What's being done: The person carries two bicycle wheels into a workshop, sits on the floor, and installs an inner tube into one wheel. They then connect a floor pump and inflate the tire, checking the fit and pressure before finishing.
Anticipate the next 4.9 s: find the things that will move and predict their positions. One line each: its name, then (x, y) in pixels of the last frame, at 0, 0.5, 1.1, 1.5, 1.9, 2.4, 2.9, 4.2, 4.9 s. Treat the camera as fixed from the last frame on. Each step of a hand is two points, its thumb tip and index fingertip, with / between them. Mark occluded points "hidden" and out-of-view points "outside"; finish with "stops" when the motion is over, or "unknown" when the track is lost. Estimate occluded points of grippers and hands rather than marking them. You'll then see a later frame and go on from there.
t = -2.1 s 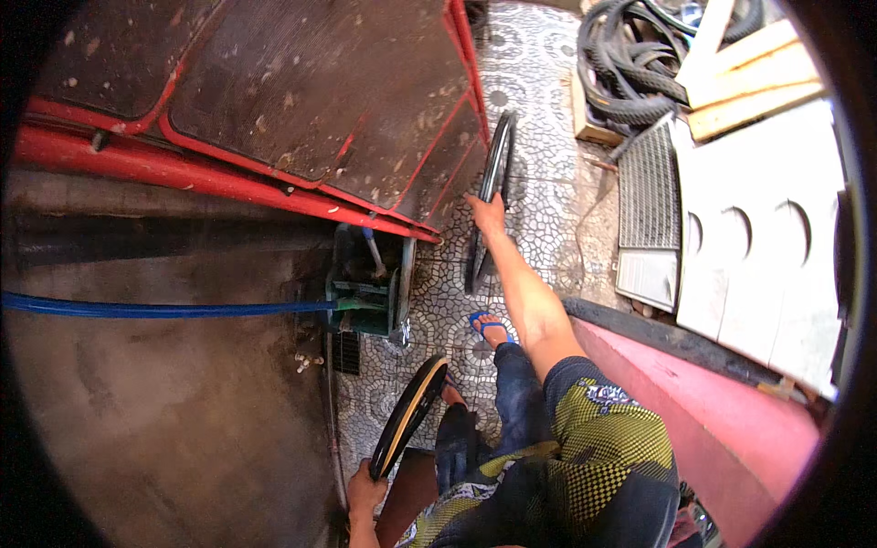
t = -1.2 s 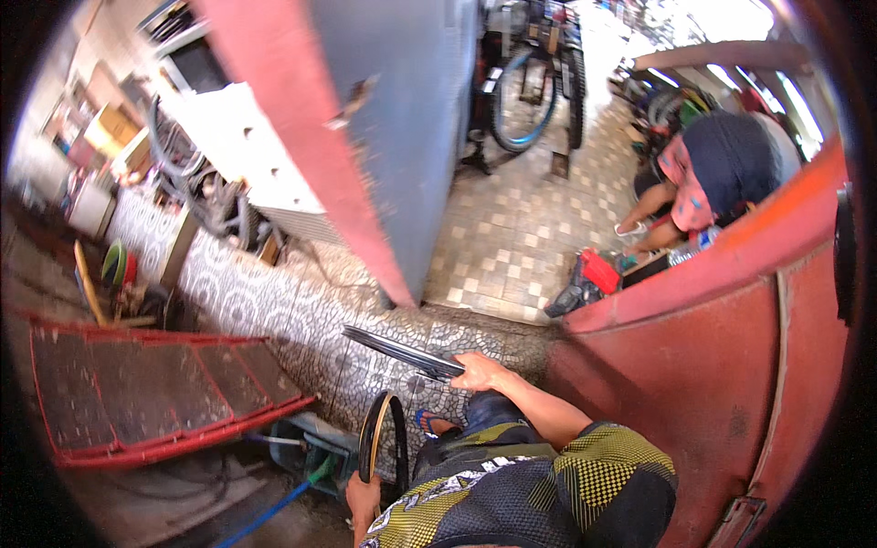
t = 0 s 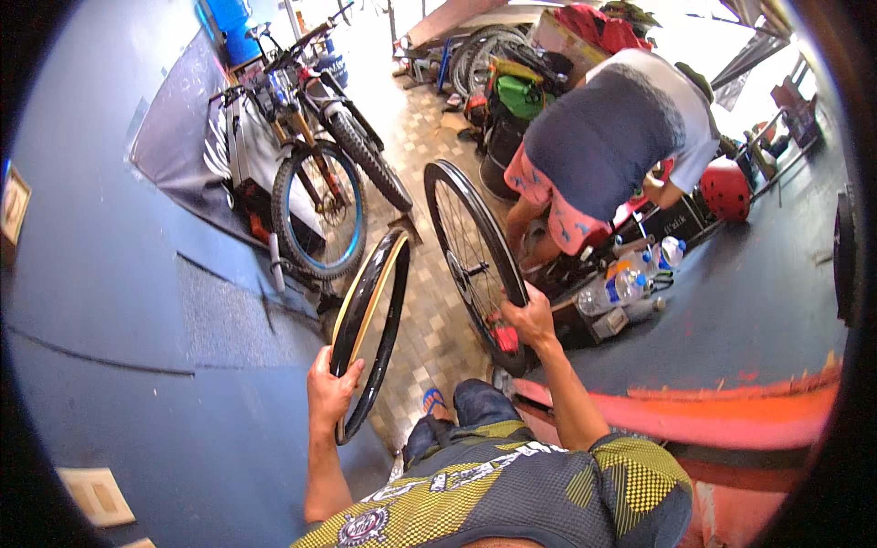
black spoked bicycle wheel: (477, 269) (468, 166) (449, 64) (425, 34) (407, 18) outside outside outside outside
black tire with tan sidewalls: (371, 333) (395, 148) (387, 56) (386, 34) (378, 12) outside outside outside outside
left hand: (361, 360)/(349, 356) (382, 145)/(370, 148) (392, 47)/(386, 50) (382, 25)/(374, 28) (371, 2)/(365, 4) outside outside outside outside
right hand: (505, 302)/(505, 294) (488, 189)/(489, 185) (468, 79)/(469, 79) (439, 42)/(440, 43) (418, 23)/(420, 25) (402, 1)/(404, 2) outside outside outside

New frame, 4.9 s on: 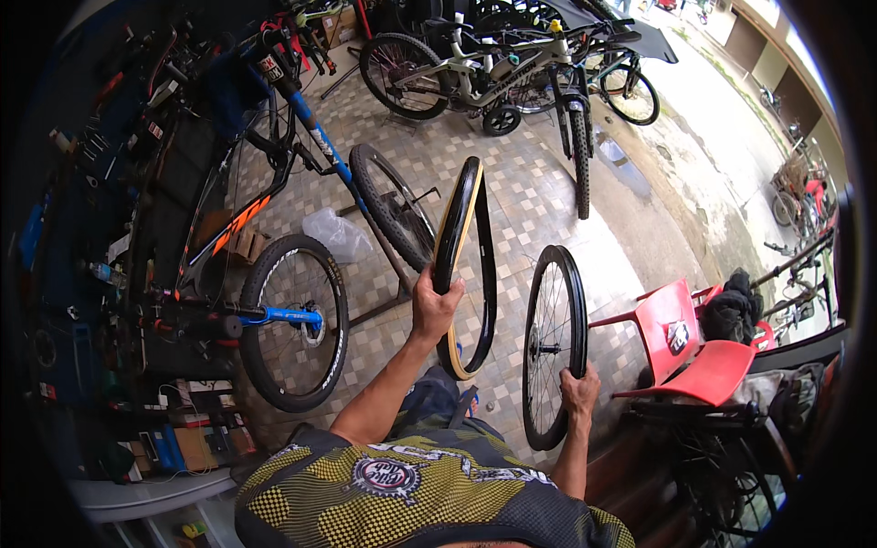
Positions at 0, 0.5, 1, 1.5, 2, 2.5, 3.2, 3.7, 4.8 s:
black spoked bicycle wheel: (554, 348) (572, 210) (497, 107) (395, 66) (339, 46) (291, 48) (257, 40) (249, 41) (263, 35)
black tire with tan sidewalls: (465, 267) (470, 176) (413, 94) (360, 76) (306, 53) (258, 51) (227, 53) (216, 43) (239, 45)
left hand: (460, 279)/(452, 270) (474, 135)/(472, 130) (416, 59)/(405, 62) (361, 47)/(352, 48) (300, 39)/(295, 42) (253, 44)/(247, 46) (225, 45)/(219, 45) (215, 36)/(209, 36) (232, 34)/(232, 32)
right hand: (568, 370)/(573, 370) (588, 228)/(590, 223) (512, 109)/(514, 109) (404, 62)/(406, 63) (350, 42)/(352, 44) (298, 44)/(299, 46) (266, 36)/(269, 36) (258, 35)/(260, 36) (263, 34)/(268, 34)

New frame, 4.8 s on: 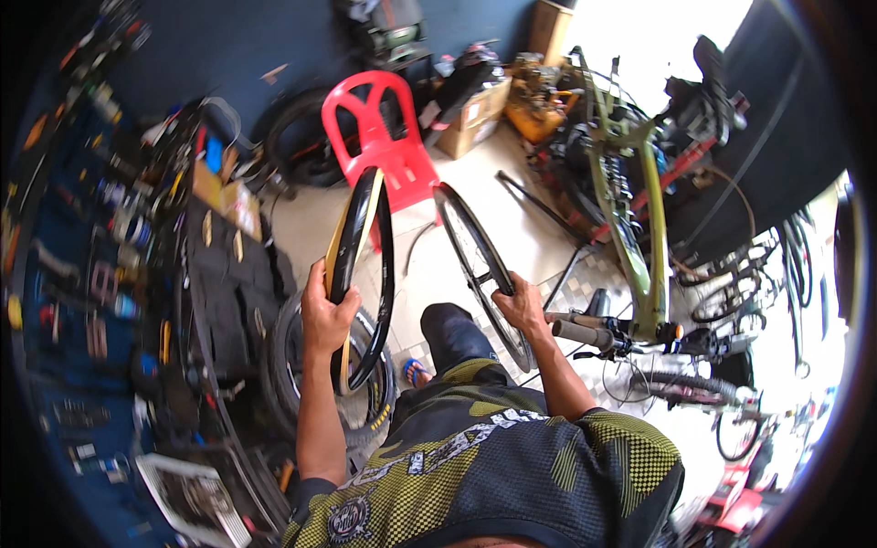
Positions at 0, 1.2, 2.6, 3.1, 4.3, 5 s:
black spoked bicycle wheel: (484, 277) (525, 269) (450, 291) (479, 316) (427, 252) (430, 255)
black tire with tan sidewalls: (360, 279) (671, 164) (629, 212) stops
left hand: (356, 289)/(341, 265) (736, 205)/(743, 171) (459, 194)/(439, 202) (501, 310)/(503, 318) (403, 217)/(418, 225) (456, 283)/(463, 286)
right hand: (497, 293)/(503, 281) (502, 300)/(517, 301) (425, 287)/(426, 297) (455, 281)/(453, 296) (430, 289)/(455, 303) (417, 201)/(424, 225)

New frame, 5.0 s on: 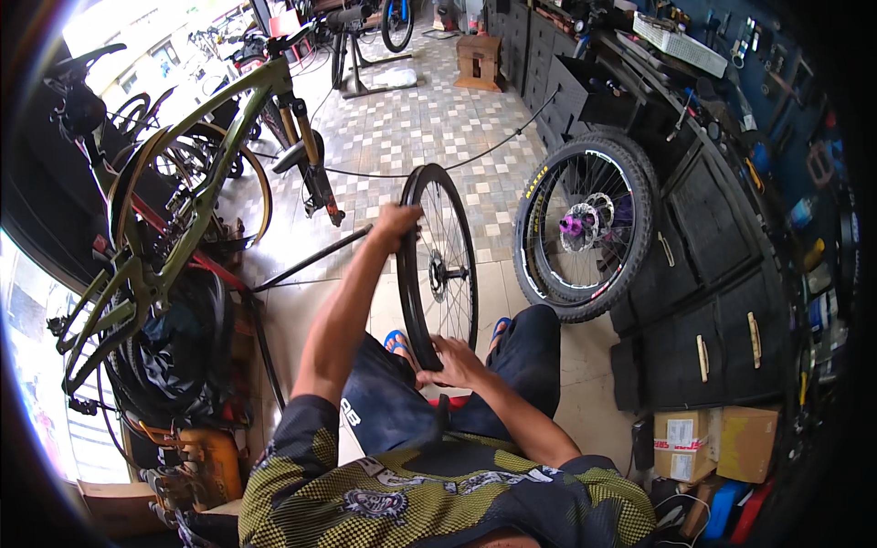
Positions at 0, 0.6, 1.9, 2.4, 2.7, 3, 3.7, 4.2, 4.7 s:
black spoked bicycle wheel: (438, 271) (446, 275) (449, 285) (438, 281) (438, 282) (437, 284) (435, 283) (434, 284) (437, 291)
left hand: (423, 205)/(416, 211) (450, 352)/(435, 323) (413, 292)/(420, 300) (405, 292)/(410, 308) (402, 297)/(411, 309) (403, 298)/(411, 310) (400, 300)/(409, 310) (398, 302)/(407, 312) (381, 298)/(390, 302)
right hand: (421, 378)/(427, 339) (442, 257)/(444, 255) (399, 332)/(415, 306) (429, 287)/(419, 312) (421, 288)/(427, 311) (415, 295)/(425, 310) (416, 308)/(414, 305) (414, 309)/(421, 304) (662, 239)/(665, 230)

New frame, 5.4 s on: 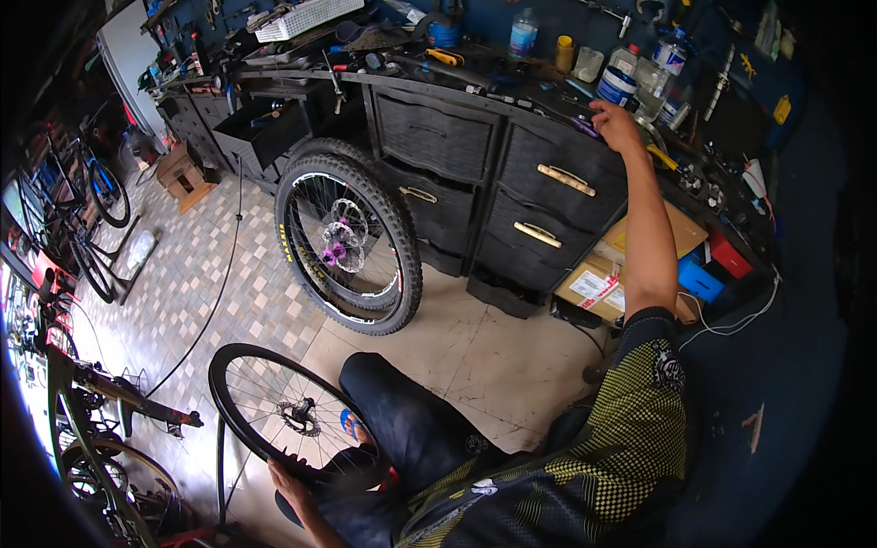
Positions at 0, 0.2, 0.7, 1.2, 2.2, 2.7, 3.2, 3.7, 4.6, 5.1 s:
black spoked bicycle wheel: (295, 415) (297, 414) (287, 422) (280, 421) (274, 413) stops
left hand: (266, 460)/(279, 452) (264, 456)/(277, 448) (279, 452)/(292, 446) (277, 472)/(288, 463) (267, 478)/(271, 474) stops
right hand: (597, 122)/(591, 107) (549, 82)/(536, 62) (308, 445)/(313, 442) (280, 451)/(287, 459) (274, 457)/(281, 468) stops

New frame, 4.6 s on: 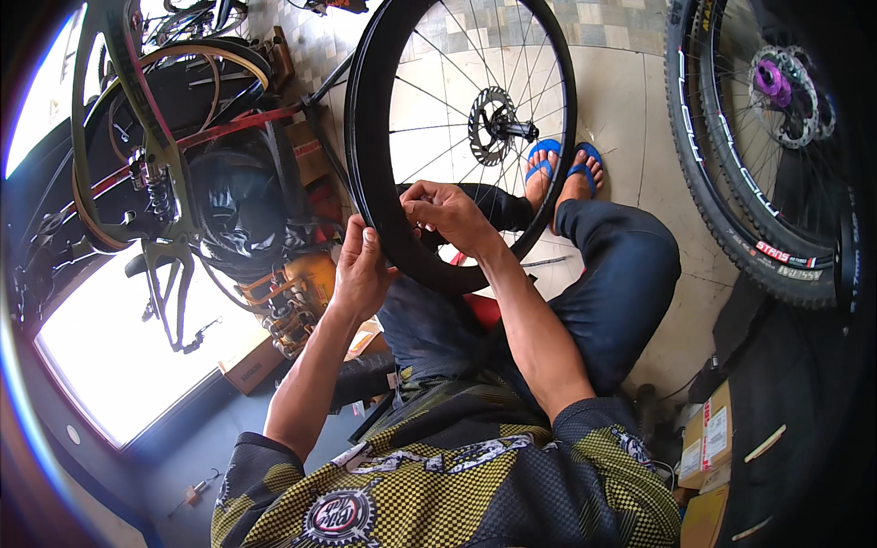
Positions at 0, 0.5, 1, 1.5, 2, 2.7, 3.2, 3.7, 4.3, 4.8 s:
left hand: (369, 227)/(381, 220) (372, 226)/(384, 216) (369, 235)/(401, 208) (365, 237)/(391, 215) (368, 245)/(392, 226) (372, 245)/(391, 228) (368, 247)/(394, 226) (369, 246)/(393, 225) stops
right hand: (403, 204)/(399, 210) (408, 205)/(402, 206) (414, 212)/(408, 203) (406, 207)/(403, 212) (402, 216)/(407, 226) (405, 218)/(407, 224) (403, 217)/(402, 222) stops

